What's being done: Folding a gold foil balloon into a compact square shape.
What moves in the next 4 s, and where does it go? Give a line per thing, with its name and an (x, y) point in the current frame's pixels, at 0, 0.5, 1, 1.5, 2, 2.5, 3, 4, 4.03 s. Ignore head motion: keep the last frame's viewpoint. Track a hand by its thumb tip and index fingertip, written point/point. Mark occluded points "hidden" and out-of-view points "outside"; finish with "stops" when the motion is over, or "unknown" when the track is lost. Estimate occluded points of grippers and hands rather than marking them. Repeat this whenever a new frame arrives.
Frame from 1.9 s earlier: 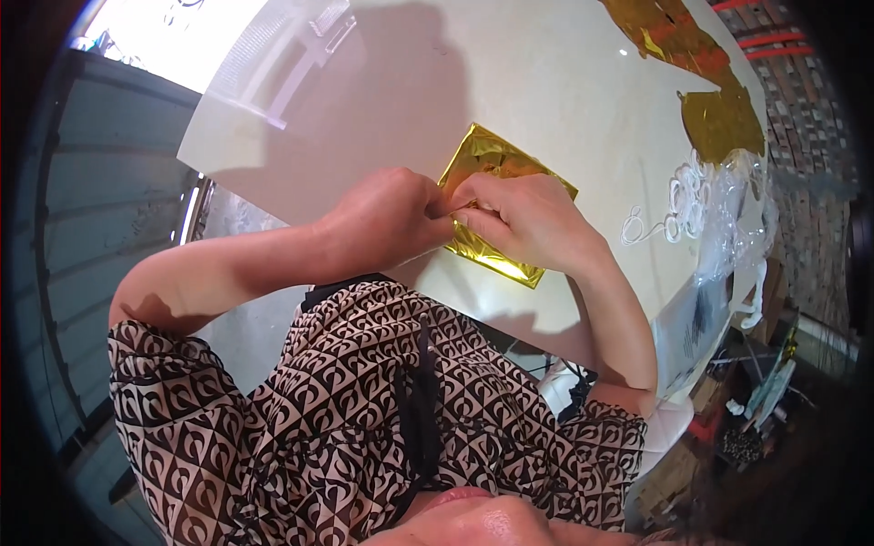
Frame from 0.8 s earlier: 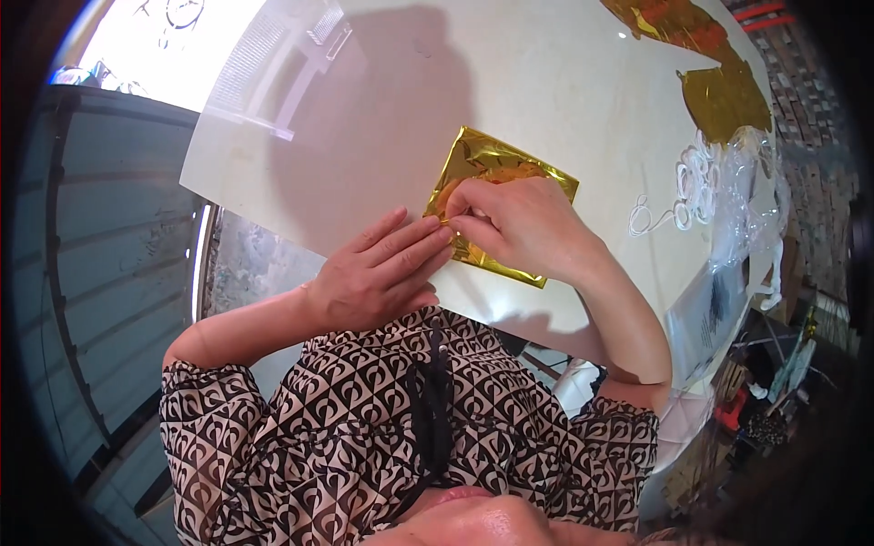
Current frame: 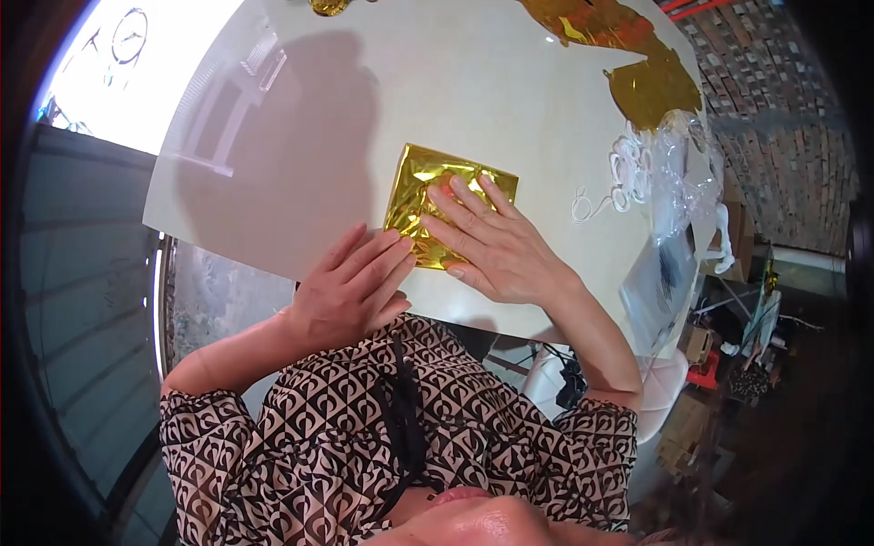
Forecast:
folded gold foil balloon: (448, 209) (449, 210) (451, 213) (447, 209) (458, 203) (378, 128) (374, 139) (307, 119) (302, 116)
grey cardboard backing card: hidden hidden hidden hidden hidden (699, 214) (703, 210) (750, 220) (730, 224)
left hand: (401, 303)/(409, 255) (410, 315)/(426, 251) (415, 310)/(426, 256) (395, 282)/(418, 252) (420, 253)/(437, 237) (326, 162)/(335, 154) (330, 171)/(337, 166) (260, 167)/(272, 151) (256, 165)/(268, 150)
right hand: (450, 268)/(422, 218) (447, 268)/(419, 219) (493, 227)/(485, 185) (487, 296)/(468, 263) (503, 260)/(501, 248) (693, 255)/(706, 245) (700, 245)/(700, 250) (731, 279)/(739, 269) (710, 272)/(716, 262)

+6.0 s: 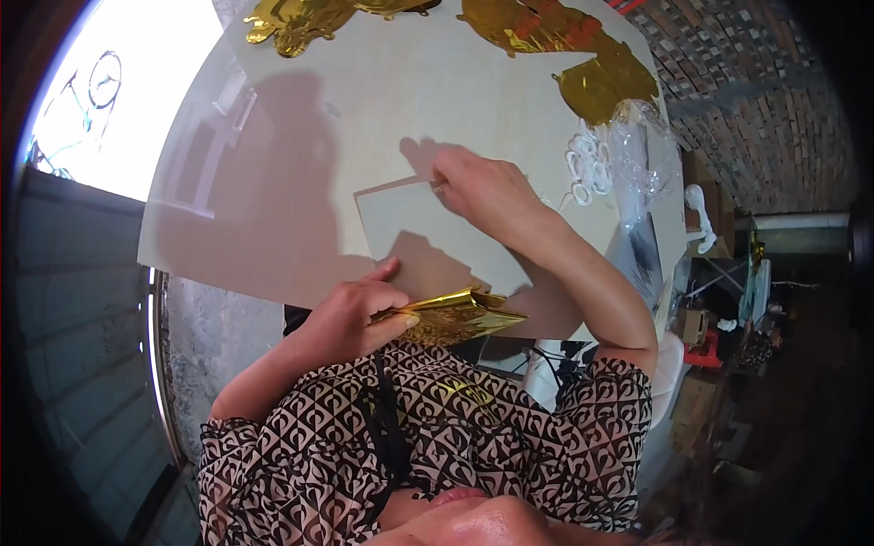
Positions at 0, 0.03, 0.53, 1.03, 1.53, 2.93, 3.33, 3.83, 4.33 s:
folded gold foil balloon: (451, 317) (451, 317) (456, 306) (456, 307) (456, 321) (412, 184) (367, 162) (438, 205) (452, 229)
grey cardboard backing card: (444, 246) (442, 246) (462, 237) stops
small white ribbon coil: hidden hidden hidden hidden hidden (539, 194) (489, 236) (468, 266) hidden
loose white ribbon loop: (434, 182) (438, 183) (541, 208) (566, 195) hidden hidden hidden hidden hidden
left hand: (409, 318)/(401, 317) (409, 317)/(402, 316) (413, 311)/(406, 310) (411, 311)/(406, 311) (412, 322)/(410, 318) (368, 224)/(375, 220) (318, 197)/(328, 190) (395, 188)/(393, 193) (430, 208)/(428, 207)
right hand: (452, 188)/(448, 174) (454, 186)/(451, 172) (550, 201)/(544, 184) (471, 173)/(436, 148) (445, 181)/(432, 167) (554, 208)/(563, 192) (521, 234)/(519, 221) (509, 252)/(504, 237) (528, 271)/(529, 257)

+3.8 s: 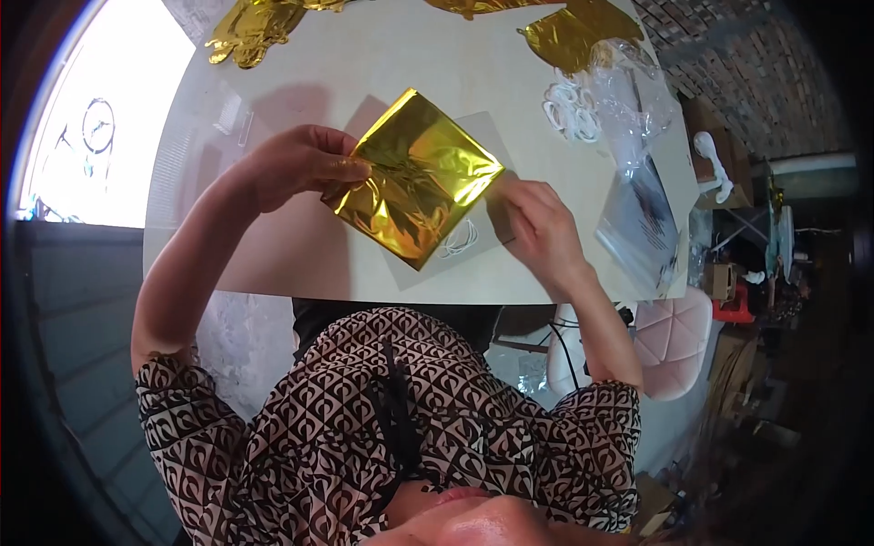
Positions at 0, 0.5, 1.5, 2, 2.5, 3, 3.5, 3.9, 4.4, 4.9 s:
folded gold foil balloon: (414, 177) (438, 201) (445, 206) stops
left hand: (366, 168)/(366, 173) (410, 183)/(410, 183) (421, 184)/(423, 181) (417, 184)/(417, 178) (415, 186)/(418, 180) (415, 202)/(422, 164) (405, 200)/(410, 169) (404, 201)/(411, 171) (408, 182)/(404, 175) (397, 180)/(392, 174)
right hand: (502, 217)/(493, 201) (527, 235)/(525, 221) (485, 257)/(475, 242) (448, 264)/(476, 189) unknown

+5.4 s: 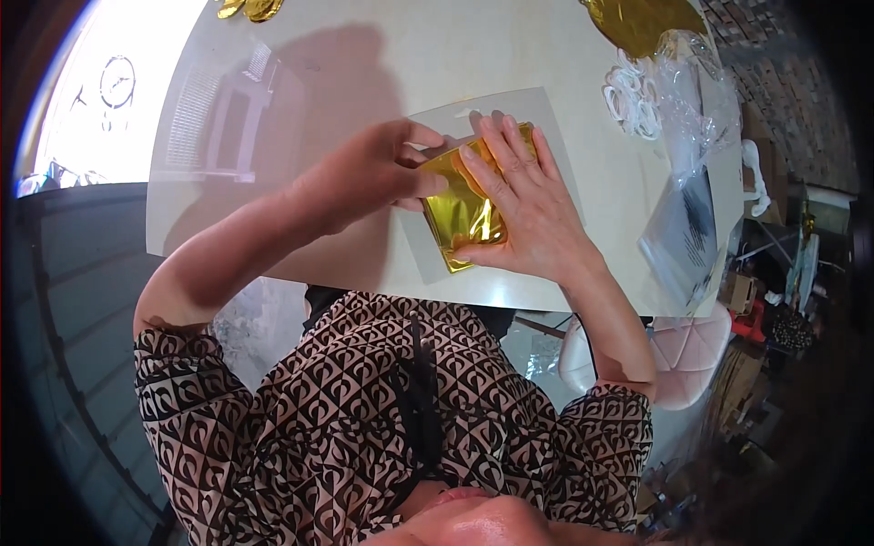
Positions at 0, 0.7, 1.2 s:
left hand: (448, 177)/(444, 157) (454, 275)/(477, 189) (450, 294)/(460, 205)

